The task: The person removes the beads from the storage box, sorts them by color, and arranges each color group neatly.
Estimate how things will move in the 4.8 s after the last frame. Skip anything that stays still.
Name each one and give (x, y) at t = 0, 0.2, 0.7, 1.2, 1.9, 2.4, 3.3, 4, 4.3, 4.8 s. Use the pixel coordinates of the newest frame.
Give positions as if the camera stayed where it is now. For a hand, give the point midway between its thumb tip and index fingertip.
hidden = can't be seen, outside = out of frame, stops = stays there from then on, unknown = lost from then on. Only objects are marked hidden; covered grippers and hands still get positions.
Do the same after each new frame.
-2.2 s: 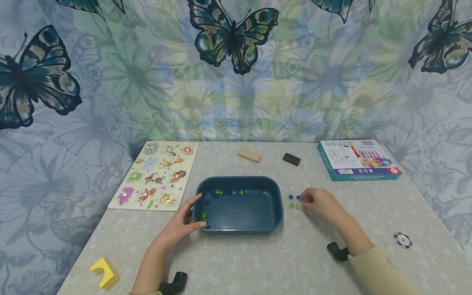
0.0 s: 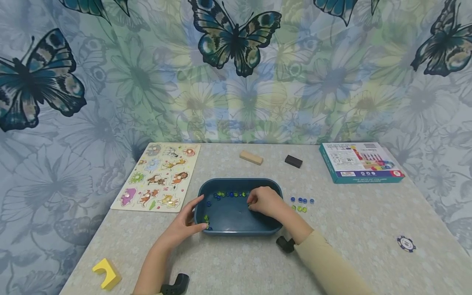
green glass bead: (249, 206) (254, 199) (308, 193) (312, 207) stops
green glass bead: (244, 194) (244, 194) (244, 194) (244, 194) (244, 194) (244, 194) (244, 194) (242, 203) (249, 197) (305, 194)
right hand: (243, 205) (248, 200) (300, 194) (306, 210) (303, 208) (272, 188) (237, 195) (236, 204) (244, 198) (298, 195)

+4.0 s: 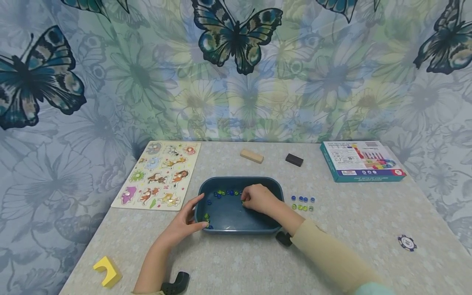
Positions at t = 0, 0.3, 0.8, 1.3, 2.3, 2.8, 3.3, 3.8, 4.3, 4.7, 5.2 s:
green glass bead: (243, 202) (250, 195) (306, 193) (318, 207) stops
blue glass bead: (211, 227) (211, 227) (211, 227) (211, 227) (211, 227) (211, 227) (211, 227) (211, 227) (219, 218) (225, 211) (274, 189)
right hand: (237, 203) (244, 197) (299, 194) (312, 209) (265, 202) (250, 224) (238, 227) (211, 227) (206, 226) (220, 212) (267, 192)

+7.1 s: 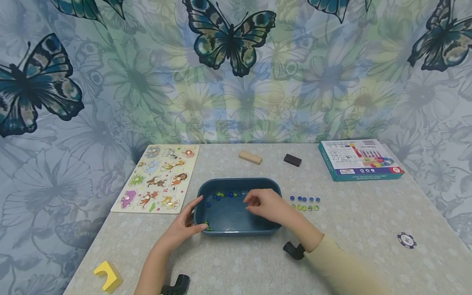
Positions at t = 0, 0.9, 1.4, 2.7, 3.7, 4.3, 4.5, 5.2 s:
green glass bead: (209, 227) (208, 223) hidden (318, 202) (324, 207) stops
right hand: (240, 206) (201, 226) (200, 228) (311, 203) (318, 210) (281, 202) (260, 214) (221, 228)

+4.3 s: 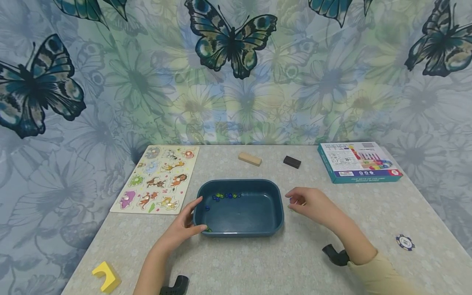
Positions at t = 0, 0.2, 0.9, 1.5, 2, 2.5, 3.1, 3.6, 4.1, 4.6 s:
green glass bead: (206, 229) (206, 229) (206, 229) (206, 224) (206, 221) (231, 207) (299, 198) (332, 206) (330, 209) (330, 210)
right hand: (281, 203) (260, 215) (220, 229) (203, 231) (202, 230) (225, 210) (292, 199) (325, 208) (323, 211) (324, 206)

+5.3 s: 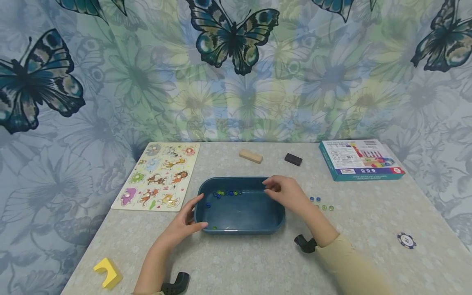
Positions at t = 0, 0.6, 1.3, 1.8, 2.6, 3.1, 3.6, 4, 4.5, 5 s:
blue glass bead: (240, 193) (240, 193) (240, 194) (238, 200) (255, 191) (318, 189) (324, 199) stops
right hand: (258, 188) (232, 190) (232, 196) (232, 202) (248, 193) (311, 190) (318, 201) (317, 201) (299, 185) (242, 197)

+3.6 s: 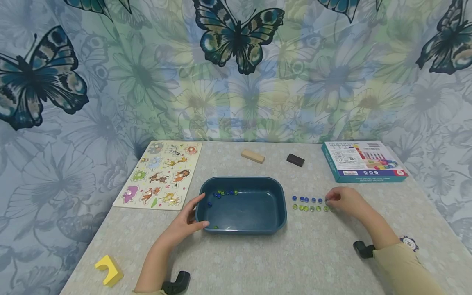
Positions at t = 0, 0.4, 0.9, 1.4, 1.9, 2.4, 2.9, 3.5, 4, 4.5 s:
blue glass bead: (210, 206) (210, 206) (210, 206) (210, 206) (210, 206) (209, 205) (209, 208) hidden hidden (215, 225)
right hand: (320, 202) (320, 202) (302, 185) (244, 197) (207, 200) (201, 203) (201, 209) (200, 221) (204, 225) (211, 225)

